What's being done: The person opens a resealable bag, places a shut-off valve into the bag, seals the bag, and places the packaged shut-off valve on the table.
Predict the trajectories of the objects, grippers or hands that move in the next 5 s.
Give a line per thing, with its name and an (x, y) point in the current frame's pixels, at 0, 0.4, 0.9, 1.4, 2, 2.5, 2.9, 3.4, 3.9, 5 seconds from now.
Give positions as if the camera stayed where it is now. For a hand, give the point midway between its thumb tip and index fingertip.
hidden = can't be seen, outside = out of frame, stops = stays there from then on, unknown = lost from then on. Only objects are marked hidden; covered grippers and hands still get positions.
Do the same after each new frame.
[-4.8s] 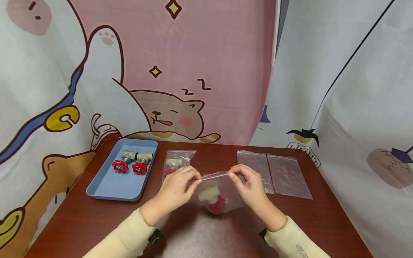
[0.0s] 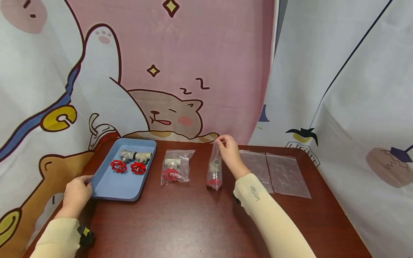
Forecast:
right hand: (221, 140) (219, 141) (217, 158) (220, 169) (216, 167) (216, 167) (221, 166) (235, 162) (261, 165) (271, 173)

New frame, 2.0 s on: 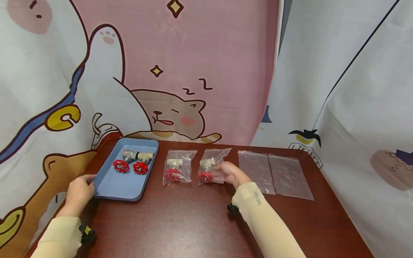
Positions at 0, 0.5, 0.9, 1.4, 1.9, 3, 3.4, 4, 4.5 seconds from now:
clear resealable bag with red zip line: (256, 172) (256, 172) (256, 172) (256, 172) (256, 172) (253, 171) (251, 172) (251, 166) (252, 163)
left hand: (96, 181) (97, 181) (97, 181) (97, 181) (96, 181) (97, 181) (97, 181) (97, 181) (101, 172)
right hand: (218, 168) (218, 168) (223, 167) (237, 162) (263, 166) (274, 174) (270, 172) (270, 163) (272, 161)

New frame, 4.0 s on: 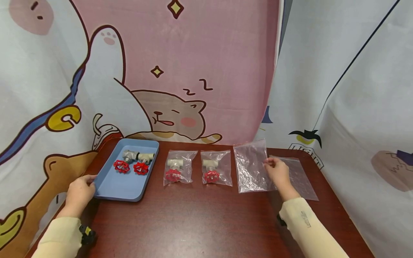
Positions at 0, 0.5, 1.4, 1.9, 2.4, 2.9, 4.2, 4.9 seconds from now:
clear resealable bag with red zip line: (252, 167) (251, 163) (227, 180) (223, 187) (220, 183) (221, 187) (216, 179) (215, 183)
left hand: (97, 181) (102, 172) (196, 176) (204, 184) (206, 188) (207, 191) (199, 177) (205, 175)
right hand: (271, 163) (273, 161) (249, 175) (242, 177) (239, 169) (222, 176) (235, 170) (232, 178)

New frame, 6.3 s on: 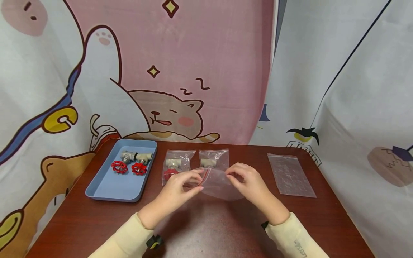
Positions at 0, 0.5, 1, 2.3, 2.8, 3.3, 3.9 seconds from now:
silver metal shut-off valve with red handwheel: (123, 162) (123, 162) (123, 162) (127, 160) (122, 174) stops
left hand: (207, 187) (204, 184) (188, 172) (129, 163) (122, 169) (126, 171) (128, 170)

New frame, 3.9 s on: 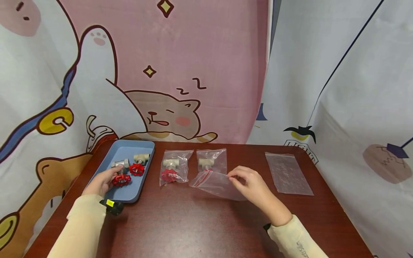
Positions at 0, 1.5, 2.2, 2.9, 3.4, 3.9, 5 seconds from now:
clear resealable bag with red zip line: (217, 184) (217, 184) (217, 184) (211, 186) (210, 190) (212, 191) (206, 199)
silver metal shut-off valve with red handwheel: (121, 172) (140, 156) (161, 156) (175, 161) (180, 165) (184, 167) (183, 172)
left hand: (125, 170) (142, 151) (160, 153) (175, 163) (181, 168) (185, 170) (186, 174)
right hand: (233, 179) (232, 178) (229, 177) (224, 176) (219, 177) (212, 176) (210, 175)

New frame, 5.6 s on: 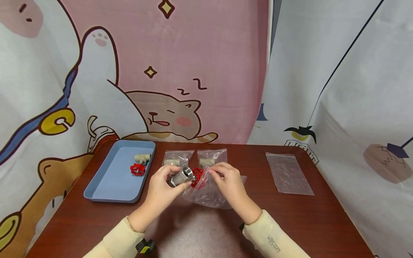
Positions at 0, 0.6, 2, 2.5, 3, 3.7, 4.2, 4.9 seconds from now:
clear resealable bag with red zip line: (212, 191) (212, 193) (214, 204) (210, 201) (209, 194) (214, 175) (219, 176) (221, 176)
left hand: (191, 178) (187, 175) (192, 179) (190, 177) (185, 174) (192, 179) (192, 179) (199, 183)
right hand: (213, 171) (210, 172) (210, 173) (211, 174) (213, 171) (207, 174) (208, 170) (203, 170)

